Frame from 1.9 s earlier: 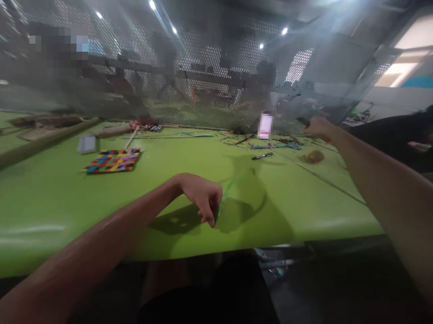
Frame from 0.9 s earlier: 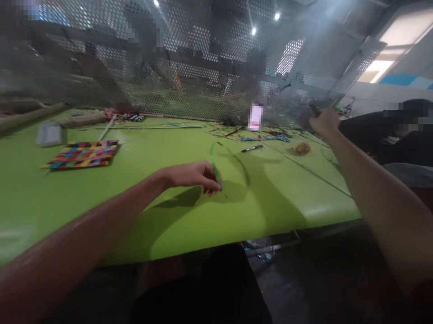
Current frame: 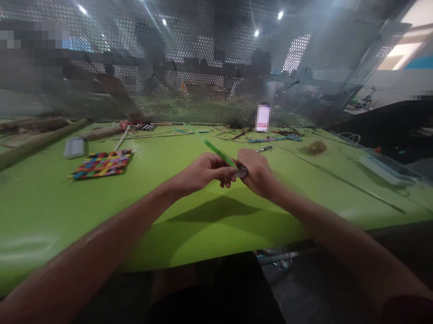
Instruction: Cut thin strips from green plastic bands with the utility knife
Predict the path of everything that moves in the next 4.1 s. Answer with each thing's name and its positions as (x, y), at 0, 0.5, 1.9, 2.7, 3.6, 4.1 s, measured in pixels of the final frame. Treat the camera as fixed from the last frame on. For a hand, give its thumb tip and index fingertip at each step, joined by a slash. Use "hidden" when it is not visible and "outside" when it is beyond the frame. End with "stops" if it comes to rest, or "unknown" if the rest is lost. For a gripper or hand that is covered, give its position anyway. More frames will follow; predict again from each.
green plastic band: (215, 149) (207, 145) (202, 148) (205, 149) (212, 150) (232, 168)
orange utility knife: (242, 170) (241, 171) (238, 167) (239, 166) (250, 168) (243, 136)
left hand: (240, 171)/(235, 179) (242, 172)/(237, 176) (241, 167)/(235, 176) (246, 170)/(235, 183) (240, 172)/(229, 180) (238, 200)/(231, 205)
right hand: (231, 164)/(240, 172) (232, 163)/(237, 170) (235, 162)/(238, 170) (234, 163)/(239, 172) (238, 165)/(235, 168) (237, 139)/(239, 141)

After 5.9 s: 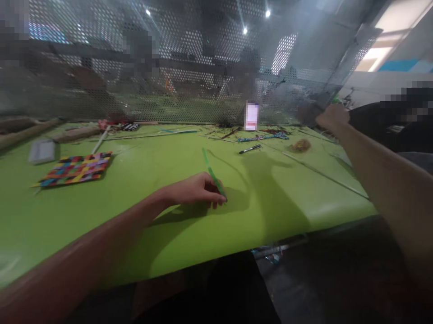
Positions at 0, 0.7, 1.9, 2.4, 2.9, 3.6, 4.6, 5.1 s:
green plastic band: (211, 173) (187, 167) (183, 177) (181, 178) stops
orange utility knife: hidden (229, 176) (222, 196) (222, 198) (220, 198) stops
left hand: (227, 201)/(222, 204) (219, 178)/(215, 187) (218, 190)/(218, 196) (216, 190)/(218, 196) (216, 190)/(217, 197) (216, 191)/(210, 202) (215, 193)/(208, 204) (216, 193)/(208, 206)
right hand: (316, 109)/(322, 115) (224, 174)/(229, 180) (218, 189)/(219, 194) (215, 189)/(217, 193) stops

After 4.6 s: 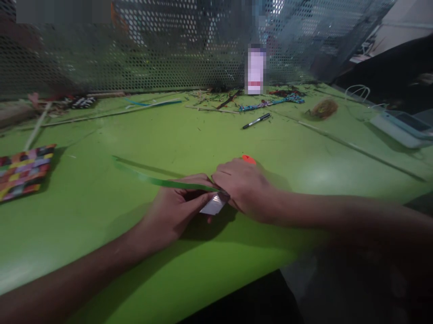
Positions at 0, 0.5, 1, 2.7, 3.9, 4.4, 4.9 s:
green plastic band: (160, 182) (162, 182) (161, 169) (199, 146) (206, 183) (200, 180) (181, 166)
orange utility knife: (223, 195) (222, 195) (242, 174) (216, 47) hidden hidden (352, 31)
left hand: (219, 194)/(210, 210) (221, 194)/(210, 214) (218, 182)/(210, 204) (228, 213)/(220, 216) (231, 238)/(226, 243) (233, 228)/(224, 233) (226, 193)/(224, 203)
right hand: (213, 184)/(219, 189) (214, 184)/(218, 190) (219, 175)/(220, 176) (181, 58)/(190, 69) (330, 54)/(329, 69) unknown

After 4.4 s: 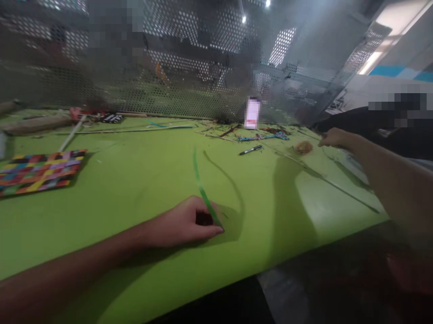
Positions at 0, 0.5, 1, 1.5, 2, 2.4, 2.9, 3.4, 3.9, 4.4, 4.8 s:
green plastic band: (202, 192) (189, 179) (185, 175) (180, 178) (176, 180) (171, 183) (167, 189) (170, 189) (171, 188) (174, 176) (185, 174)
orange utility knife: hidden (311, 105) (229, 190) (222, 199) (220, 201) (219, 200) (219, 201) (218, 202) (216, 201) (234, 179) (230, 191)
left hand: (225, 232)/(217, 238) (221, 204)/(219, 213) (217, 192)/(212, 208) (217, 196)/(209, 215) (218, 195)/(208, 214) (220, 196)/(207, 214) (212, 199)/(206, 215) (215, 198)/(209, 214) (216, 196)/(208, 216) (215, 192)/(209, 208) (217, 196)/(209, 213)

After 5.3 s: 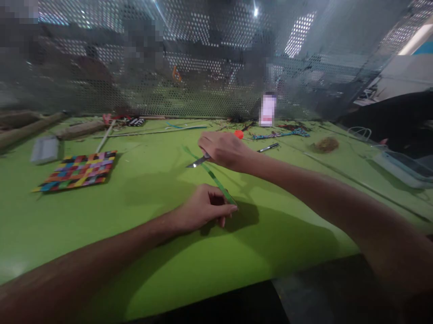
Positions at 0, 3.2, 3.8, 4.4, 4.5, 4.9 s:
green plastic band: (212, 176) (215, 183) (197, 184) (190, 187) stops
orange utility knife: (215, 152) (353, 99) (241, 190) (240, 198) stops
left hand: (239, 207)/(229, 217) (243, 210)/(238, 218) (233, 192)/(231, 203) (233, 195)/(227, 211) (232, 194)/(225, 211) (232, 195)/(229, 208)
right hand: (206, 146)/(207, 150) (339, 103)/(344, 106) (232, 185)/(236, 194) (232, 191)/(237, 199) stops

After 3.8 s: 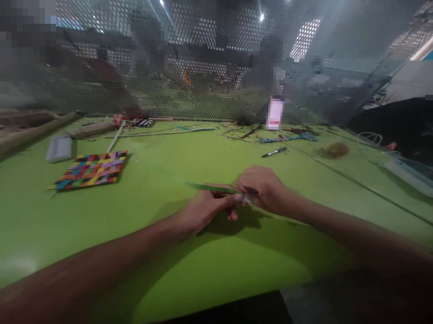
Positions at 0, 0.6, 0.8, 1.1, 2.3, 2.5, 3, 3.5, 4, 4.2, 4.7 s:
green plastic band: (206, 187) (200, 190) (199, 191) (199, 191) (197, 192) (196, 193) (195, 194) (194, 195) stops
orange utility knife: (250, 194) (249, 203) (248, 202) (248, 203) (248, 206) stops
left hand: (244, 197)/(240, 208) (243, 199)/(236, 215) (242, 199)/(234, 215) (242, 199)/(238, 212) (242, 199)/(236, 215) (243, 200)/(237, 216) (242, 200)/(237, 216) (242, 199)/(235, 218) (243, 200)/(234, 221) (243, 202)/(237, 221) (243, 202)/(238, 220)
right hand: (241, 189)/(245, 198) (241, 195)/(246, 204) (240, 195)/(245, 204) (240, 197)/(244, 204) (243, 200)/(245, 207) stops

